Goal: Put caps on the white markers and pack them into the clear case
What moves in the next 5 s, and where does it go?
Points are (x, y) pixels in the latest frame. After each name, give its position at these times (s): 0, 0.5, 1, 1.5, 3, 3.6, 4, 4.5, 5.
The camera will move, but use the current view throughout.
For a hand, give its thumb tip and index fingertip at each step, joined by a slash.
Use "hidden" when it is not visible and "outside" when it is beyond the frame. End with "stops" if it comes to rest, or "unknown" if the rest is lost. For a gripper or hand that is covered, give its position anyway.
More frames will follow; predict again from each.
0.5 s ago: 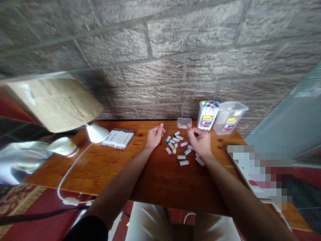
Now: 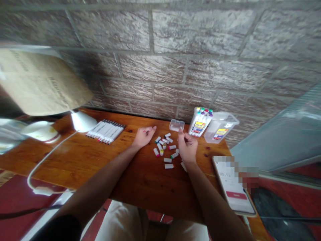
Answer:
left hand: (156, 128)/(147, 136) (157, 133)/(148, 141) (158, 132)/(148, 140) (156, 131)/(149, 137) (160, 131)/(158, 139) (160, 131)/(159, 139) (161, 132)/(159, 137) (163, 135)/(162, 138) (163, 136)/(161, 140)
right hand: (179, 131)/(180, 143) (175, 137)/(178, 151) (178, 134)/(181, 148) (183, 133)/(184, 147) (162, 148)/(161, 149) (164, 147)/(163, 148) (172, 140)/(170, 141) (180, 136)/(179, 135) (183, 137)/(182, 137)

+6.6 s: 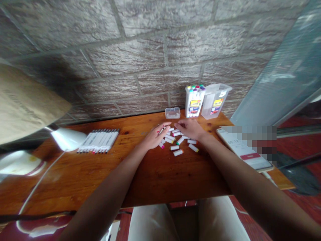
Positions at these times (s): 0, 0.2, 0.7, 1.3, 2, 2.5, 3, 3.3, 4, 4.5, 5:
left hand: (168, 127)/(172, 124) (179, 145)/(179, 127) (180, 154)/(179, 129) (181, 149)/(180, 128) (181, 148)/(180, 128) stops
right hand: (175, 124)/(179, 131) (182, 117)/(185, 125) (179, 115)/(177, 124) (174, 119)/(174, 128) stops

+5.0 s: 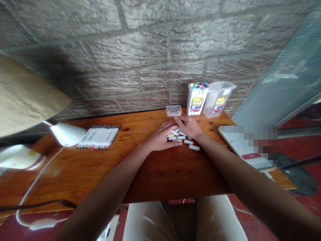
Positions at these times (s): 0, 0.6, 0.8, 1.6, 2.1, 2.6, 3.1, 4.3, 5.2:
white dual-tip marker: (114, 137) (114, 137) (114, 137) (114, 137) (114, 137) (114, 137) (114, 137) (141, 126) (164, 122)
left hand: (182, 145)/(182, 126) (182, 144)/(182, 126) (181, 145)/(182, 126) (182, 145)/(182, 126) (181, 145)/(182, 126) (182, 146)/(183, 126) (182, 145)/(183, 127) (141, 127)/(140, 119) (166, 123)/(169, 121)
right hand: (175, 118)/(178, 127) (175, 118)/(177, 126) (175, 118)/(177, 127) (175, 118)/(177, 127) (175, 118)/(178, 127) (175, 118)/(177, 127) (175, 118)/(177, 127) (176, 117)/(176, 124) (166, 121)/(161, 120)

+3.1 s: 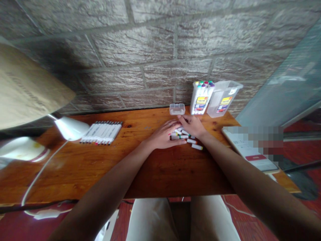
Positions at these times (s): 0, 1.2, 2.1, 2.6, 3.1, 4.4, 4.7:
white dual-tip marker: (116, 133) (144, 124) (169, 119) (171, 119) (173, 121) (169, 120) (160, 111)
left hand: (185, 144)/(186, 126) (144, 124)/(143, 116) (170, 121)/(172, 119) (173, 123)/(176, 122) (174, 128)/(177, 124) (172, 124)/(176, 123) (165, 115)/(169, 114)
right hand: (178, 116)/(180, 126) (179, 115)/(179, 122) (170, 119)/(164, 118) (172, 120)/(166, 120) (172, 126)/(170, 123) (173, 122)/(170, 119) (176, 117)/(176, 120)

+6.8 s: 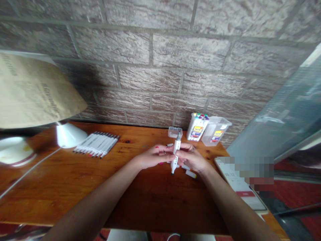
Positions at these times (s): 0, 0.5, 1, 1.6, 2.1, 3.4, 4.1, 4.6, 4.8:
left hand: (178, 158)/(182, 160) (178, 159)/(183, 160) (177, 160)/(183, 161) (177, 162)/(183, 161) (175, 163)/(181, 160) (176, 167)/(178, 165) (176, 168)/(177, 166) (178, 157)/(180, 161) (178, 152)/(182, 159)
right hand: (177, 153)/(169, 151) (176, 154)/(170, 150) (176, 157)/(170, 151) (176, 158)/(171, 152) (177, 159)/(171, 153) (178, 163)/(170, 157) (178, 164)/(171, 158) (177, 151)/(170, 152) (177, 147)/(170, 150)

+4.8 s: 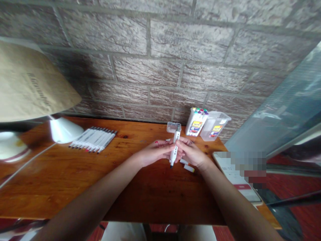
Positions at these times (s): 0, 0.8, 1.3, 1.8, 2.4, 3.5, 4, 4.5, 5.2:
white dual-tip marker: (175, 147) (172, 146) (160, 131) (156, 128) (156, 128) (173, 146) (173, 149) (173, 152) (173, 152)
left hand: (176, 146)/(180, 153) (178, 148)/(178, 150) (162, 127)/(162, 134) (159, 125)/(158, 133) (159, 125)/(157, 135) (178, 149)/(179, 149) (176, 148)/(178, 152) (175, 151)/(177, 153) (175, 153)/(177, 153)
right hand: (176, 142)/(168, 144) (173, 142)/(167, 146) (183, 128)/(180, 134) (170, 140)/(171, 146) (168, 147)/(167, 147) (173, 141)/(169, 140) (176, 148)/(171, 142) (177, 152)/(171, 145) (177, 153)/(171, 145)

